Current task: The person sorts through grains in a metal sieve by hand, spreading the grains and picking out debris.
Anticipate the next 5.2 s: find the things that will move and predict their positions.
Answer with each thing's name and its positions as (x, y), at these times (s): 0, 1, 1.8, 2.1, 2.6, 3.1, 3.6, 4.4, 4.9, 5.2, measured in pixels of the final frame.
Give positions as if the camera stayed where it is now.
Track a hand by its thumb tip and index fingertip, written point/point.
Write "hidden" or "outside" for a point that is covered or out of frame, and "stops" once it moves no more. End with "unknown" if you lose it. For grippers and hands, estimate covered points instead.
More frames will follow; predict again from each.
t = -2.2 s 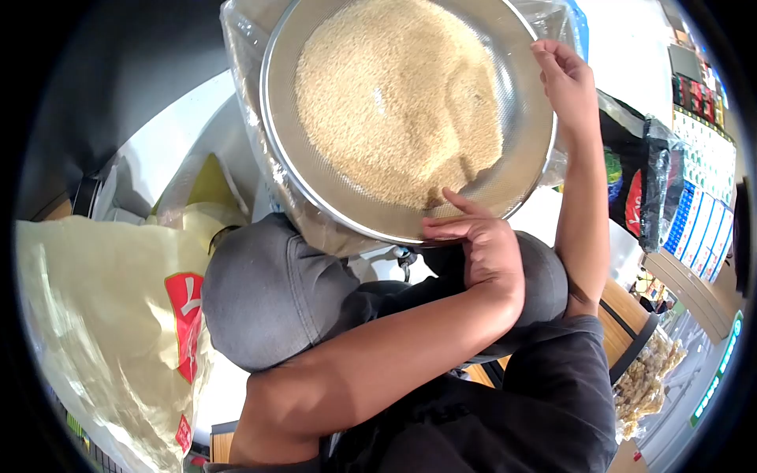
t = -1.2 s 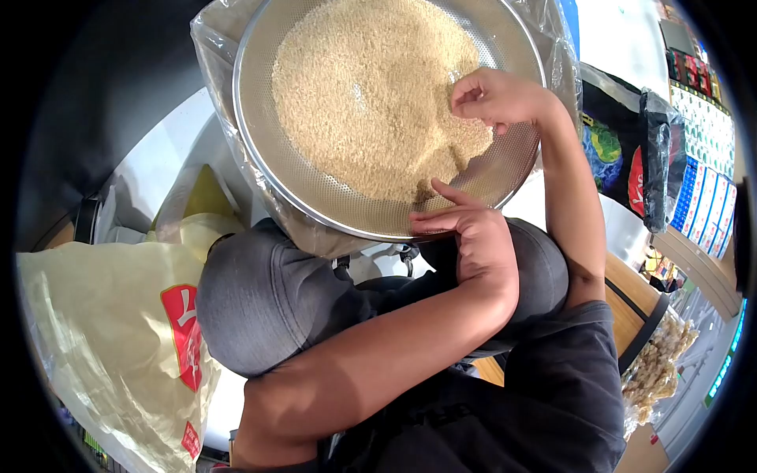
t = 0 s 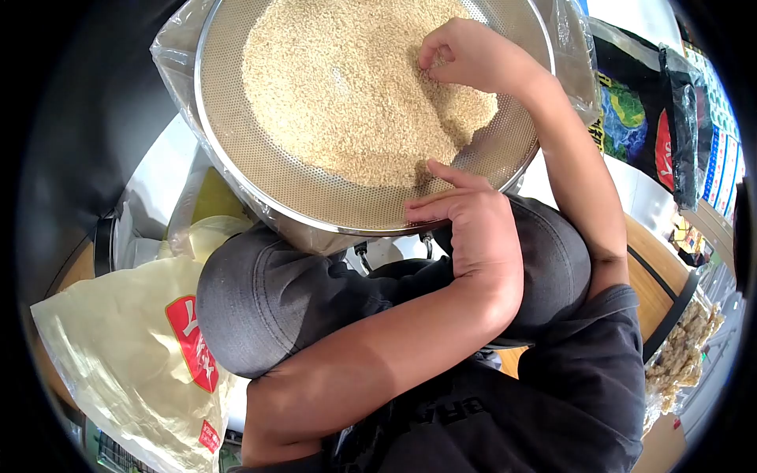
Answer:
right hand: (435, 73)/(428, 64) (391, 76)/(384, 87) (407, 64)/(392, 57) (413, 75)/(404, 67) (412, 91)/(409, 81) (418, 94)/(411, 85) (420, 77)/(413, 69) (487, 11)/(487, 14) outside outside

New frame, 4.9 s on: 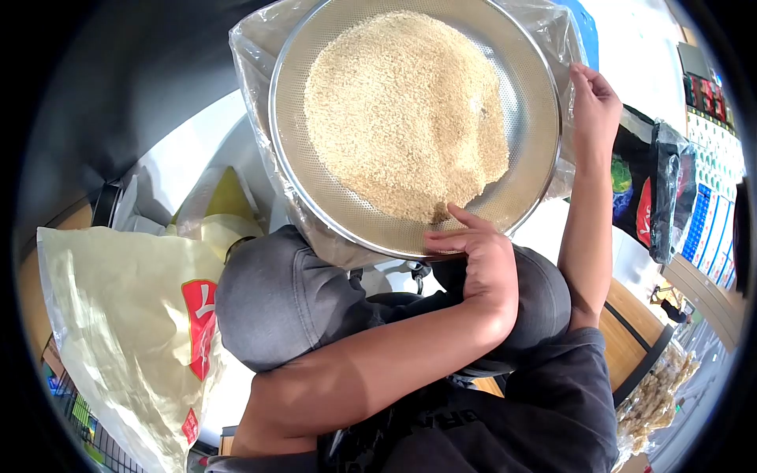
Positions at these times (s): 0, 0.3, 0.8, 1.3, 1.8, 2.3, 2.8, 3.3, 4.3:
pile of pale grains: (406, 115) (406, 115) (396, 120) (401, 115) (401, 113) (399, 124) stops
left hand: (450, 247)/(451, 216) (454, 244)/(455, 212) (455, 236)/(451, 206) (455, 233)/(449, 211) (455, 238)/(454, 208) (455, 239)/(450, 211) (461, 239)/(453, 211) (397, 251)/(400, 220) (439, 231)/(442, 204)
right hand: (573, 69)/(569, 66) (572, 68)/(566, 61) (380, 11)/(365, 6) (342, 124)/(326, 131) (391, 181)/(382, 185) (364, 99)/(362, 90) (359, 99)/(355, 96) stops

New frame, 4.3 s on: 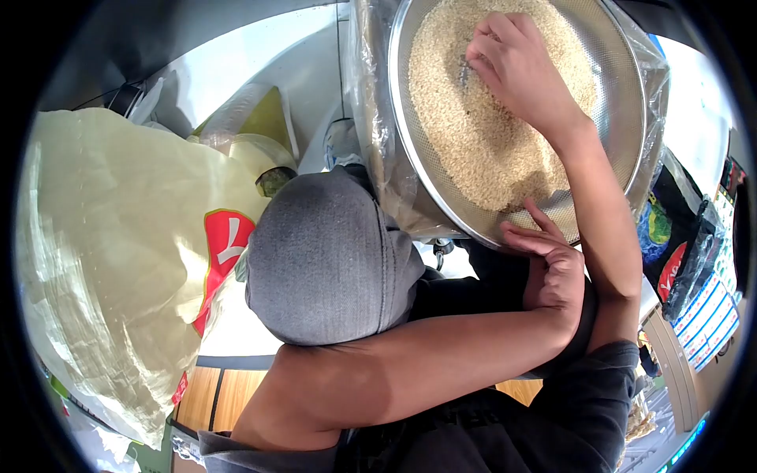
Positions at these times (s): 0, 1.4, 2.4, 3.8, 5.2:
left hand: (525, 226)/(536, 200) (518, 236)/(528, 204) (532, 233)/(531, 204) (523, 239)/(529, 204) (519, 236)/(522, 208)
right hand: (474, 60)/(479, 55) (653, 70)/(645, 69) (481, 116)/(474, 105) (486, 112)/(489, 111) (480, 111)/(485, 108)

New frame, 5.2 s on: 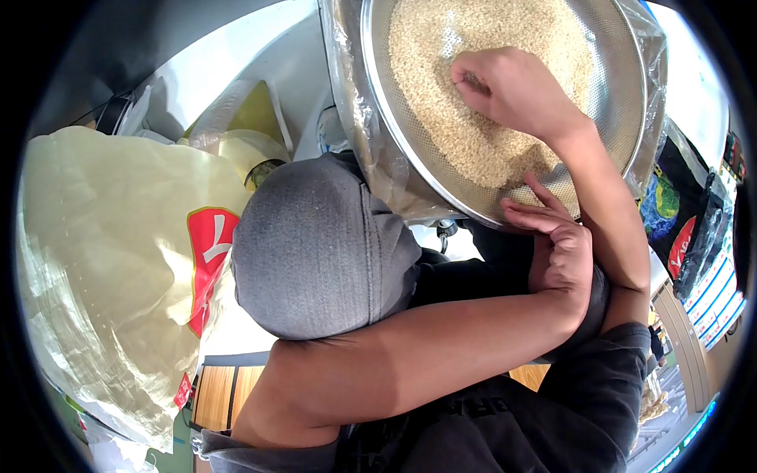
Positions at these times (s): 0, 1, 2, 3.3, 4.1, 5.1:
right hand: (469, 84)/(474, 80) (488, 68)/(495, 78) (669, 34)/(667, 35) (442, 69)/(434, 61) (443, 65)/(442, 55) (663, 66)/(652, 54)

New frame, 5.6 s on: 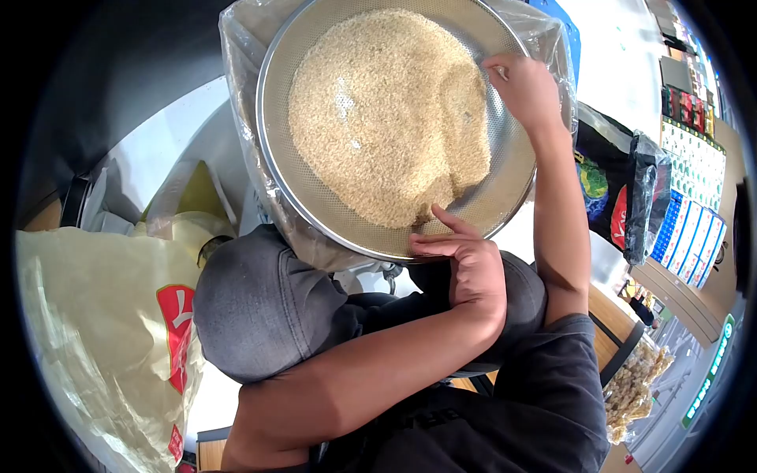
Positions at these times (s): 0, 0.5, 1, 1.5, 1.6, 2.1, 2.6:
right hand: (492, 71)/(489, 64) (485, 65)/(478, 60) (489, 64)/(488, 60) (484, 64)/(486, 61) (482, 64)/(484, 61) (495, 54)/(497, 53) (478, 59)/(483, 58)

